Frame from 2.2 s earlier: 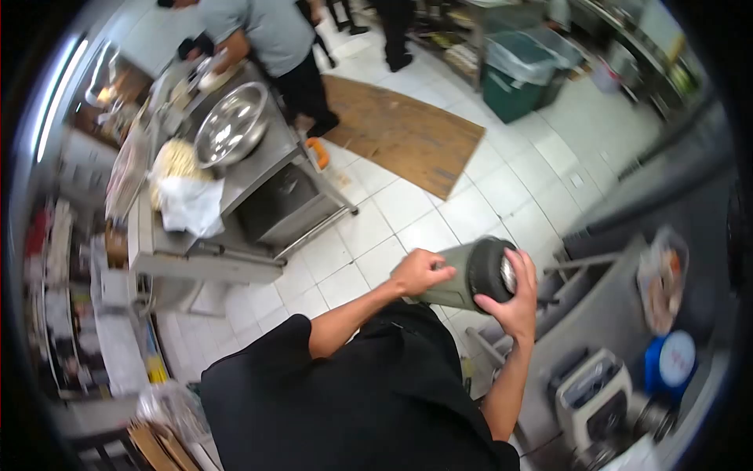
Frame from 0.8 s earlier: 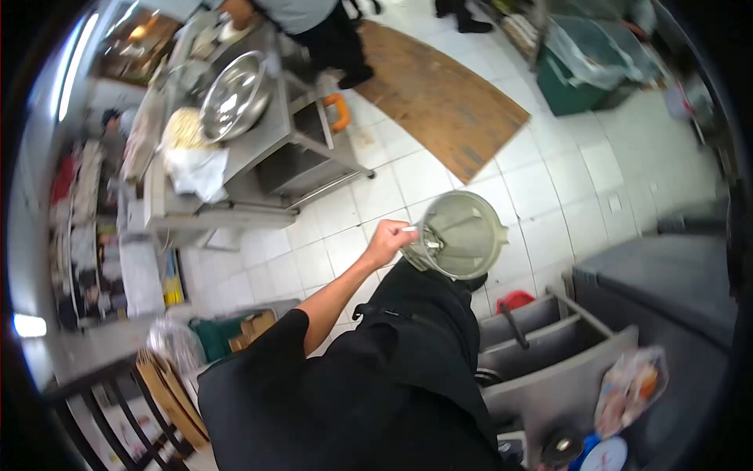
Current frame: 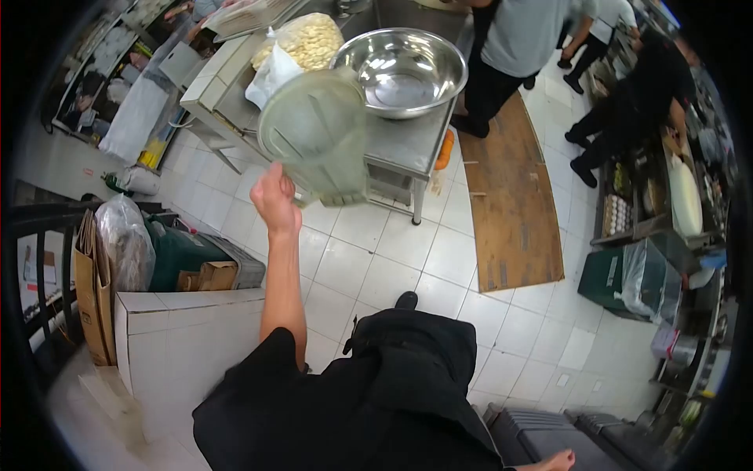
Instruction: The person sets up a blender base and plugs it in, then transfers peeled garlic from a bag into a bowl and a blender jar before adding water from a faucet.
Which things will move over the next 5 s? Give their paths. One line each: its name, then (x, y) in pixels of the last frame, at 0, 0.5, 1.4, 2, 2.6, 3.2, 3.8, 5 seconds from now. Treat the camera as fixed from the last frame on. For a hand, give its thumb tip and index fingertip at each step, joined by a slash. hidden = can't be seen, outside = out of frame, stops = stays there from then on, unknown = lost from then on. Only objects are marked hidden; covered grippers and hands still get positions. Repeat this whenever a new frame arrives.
translucent blender jar: (318, 135) (307, 85) (293, 69) stops
left hand: (275, 165)/(278, 189) (286, 102)/(294, 116) (298, 102)/(303, 110) (297, 29)/(290, 27) (299, 40)/(304, 45) (309, 30)/(307, 35) (318, 30)/(314, 36) (295, 23)/(290, 23)
right hand: (571, 444)/(575, 446) (630, 238)/(631, 236) (313, 18)/(308, 21) (293, 22)/(297, 25) (290, 30)/(288, 32) (291, 20)/(288, 20) (285, 26)/(281, 28) (287, 25)/(284, 25)

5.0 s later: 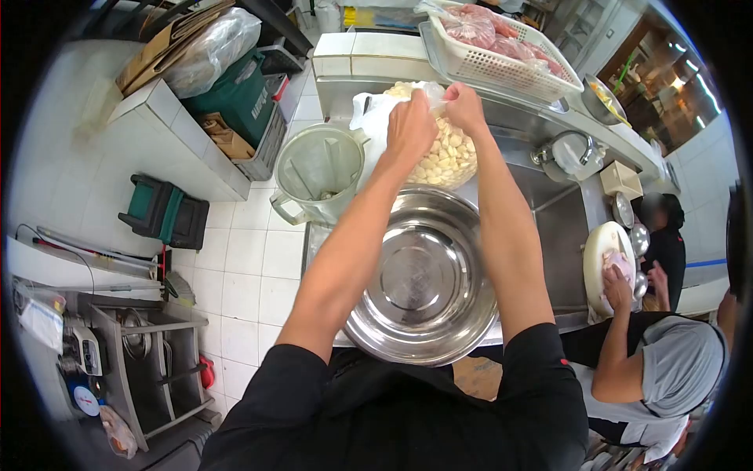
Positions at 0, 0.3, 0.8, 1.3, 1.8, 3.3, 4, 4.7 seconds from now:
clear bag of peeled garlic: (440, 147) (433, 151) (428, 143) (424, 133) (433, 153) (446, 143) (443, 139) (432, 139)
left hand: (426, 114)/(421, 108) (432, 106)/(423, 84) (405, 78)/(406, 69) (402, 74)/(400, 69) (440, 111)/(442, 108) (432, 183)/(425, 183) (422, 147)/(419, 143) (422, 165)/(421, 159)
right hand: (448, 102)/(447, 98) (443, 104)/(444, 92) (438, 124)/(434, 116) (447, 167)/(444, 159) (453, 96)/(449, 85) (463, 89)/(464, 87) (459, 100)/(456, 82) (428, 130)/(416, 114)

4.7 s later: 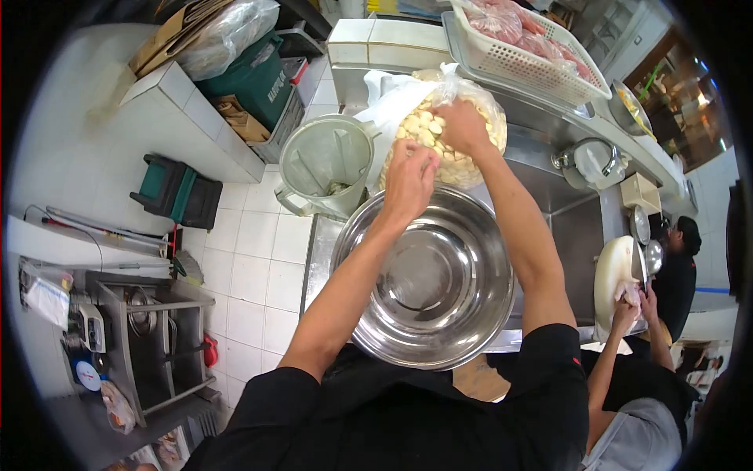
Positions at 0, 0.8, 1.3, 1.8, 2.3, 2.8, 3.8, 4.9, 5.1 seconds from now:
translucent blender jar: (326, 164) (326, 164) (343, 161) stops
handful of garlic cloves: hidden (344, 136) (348, 182) (348, 182) (348, 182) hidden hidden hidden hidden
handful of garlic cloves: hidden hidden hidden hidden (409, 98) (351, 183) hidden hidden hidden
left hand: (435, 165)/(434, 158) (313, 145)/(306, 126) (336, 117)/(335, 112) (337, 112)/(334, 113) (334, 119)/(335, 120) stops
right hand: (445, 126)/(434, 108) (340, 133)/(335, 124) (426, 143)/(422, 113) (432, 111)/(433, 99) (390, 94)/(395, 81) (389, 104)/(392, 99) (452, 109)/(452, 107) (421, 143)/(421, 118) (421, 153)/(423, 128)

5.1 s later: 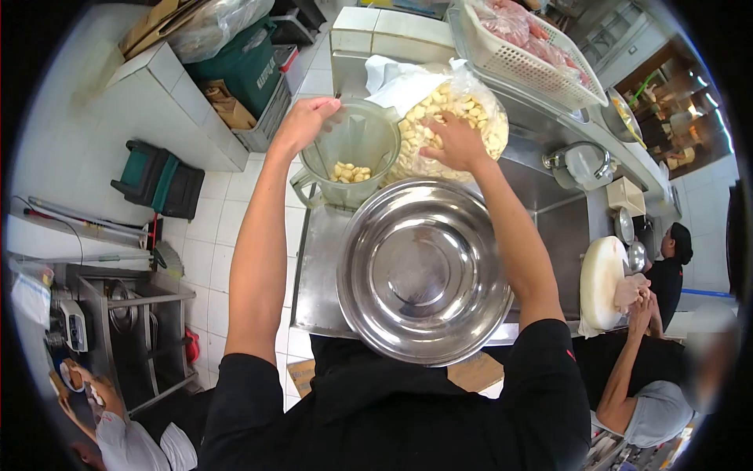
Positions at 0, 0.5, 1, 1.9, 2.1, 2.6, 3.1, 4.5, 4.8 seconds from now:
translucent blender jar: (348, 150) (347, 151) (341, 173) (348, 151) (347, 156) (347, 156) (347, 156) hidden hidden
handful of garlic cloves: hidden (452, 113) (339, 134) hidden hidden hidden hidden hidden hidden
left hand: (340, 100)/(344, 107) (339, 102)/(343, 108) (334, 99)/(343, 106) (339, 100)/(343, 111) (318, 86)/(324, 87) (274, 260)/(279, 250) (307, 348)/(312, 343) (441, 397)/(437, 398) (493, 398)/(489, 399)
right hand: (424, 147)/(426, 122) (438, 119)/(445, 110) (335, 144)/(341, 119) (417, 325)/(410, 327) (432, 321)/(424, 327) (398, 314)/(402, 311) (384, 261)/(388, 257) (469, 444)/(472, 443) (526, 436)/(522, 435)

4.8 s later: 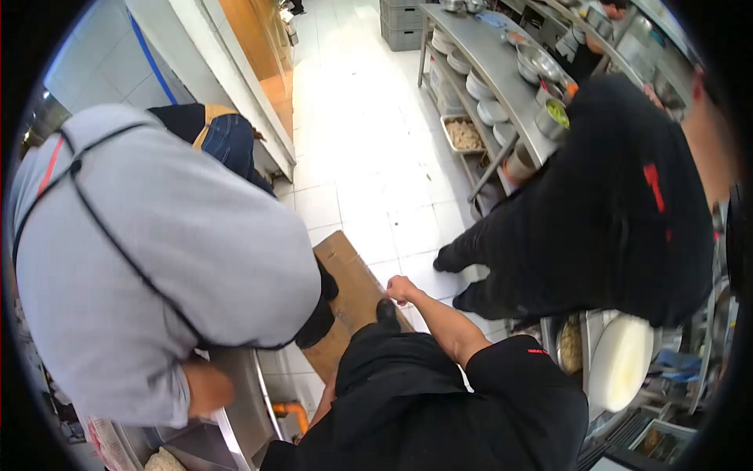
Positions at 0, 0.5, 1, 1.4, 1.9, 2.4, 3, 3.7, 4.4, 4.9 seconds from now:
small steel bowl: (456, 4) (456, 4) (456, 4) (456, 4) (453, 5) outside (402, 21) (385, 40) (330, 110) (383, 211)
left hand: (332, 375)/(337, 374) (332, 257)/(336, 260) (353, 169)/(356, 170) (353, 88)/(355, 91) (364, 84)/(365, 87) (368, 70)/(368, 73) (389, 16)/(392, 19) (379, 51)/(383, 61) (387, 100)/(391, 109) (416, 141)/(412, 145)
right hand: (385, 295)/(389, 294) (407, 193)/(416, 199) (403, 79)/(396, 76) (422, 22)/(420, 21) (462, 4)/(468, 7) outside (416, 15)/(419, 16) (389, 31)/(391, 33) (327, 97)/(324, 97) (365, 202)/(363, 201)

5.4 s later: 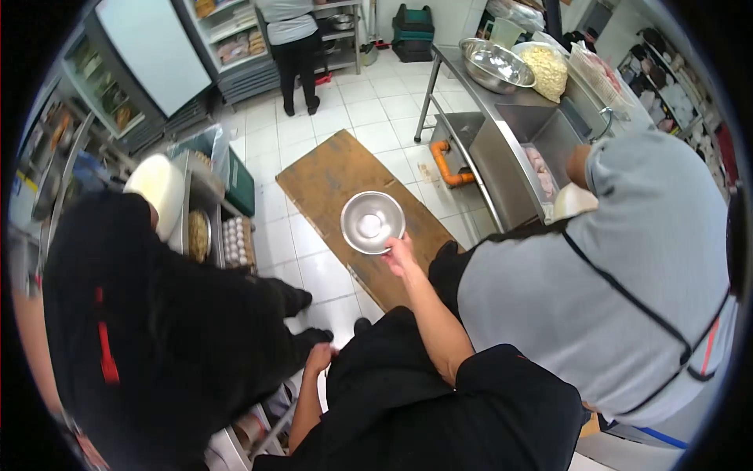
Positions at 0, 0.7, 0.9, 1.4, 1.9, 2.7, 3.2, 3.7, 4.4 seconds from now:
small steel bowl: (373, 223) (421, 79) (440, 56) (523, 52) (552, 43) (552, 58) (547, 44) (515, 11) (549, 47)
left hand: (334, 348)/(337, 351) outside/(376, 2) outside outside (525, 46)/(524, 43) (542, 60)/(537, 54) (543, 52)/(552, 48) (512, 26)/(518, 23) (532, 62)/(539, 53)
right hand: (384, 242)/(390, 229) (430, 97)/(432, 92) (445, 72)/(448, 69) (520, 57)/(533, 59) (552, 50)/(550, 41) (555, 61)/(561, 63) (548, 48)/(551, 51) (520, 20)/(523, 12) (551, 54)/(549, 45)

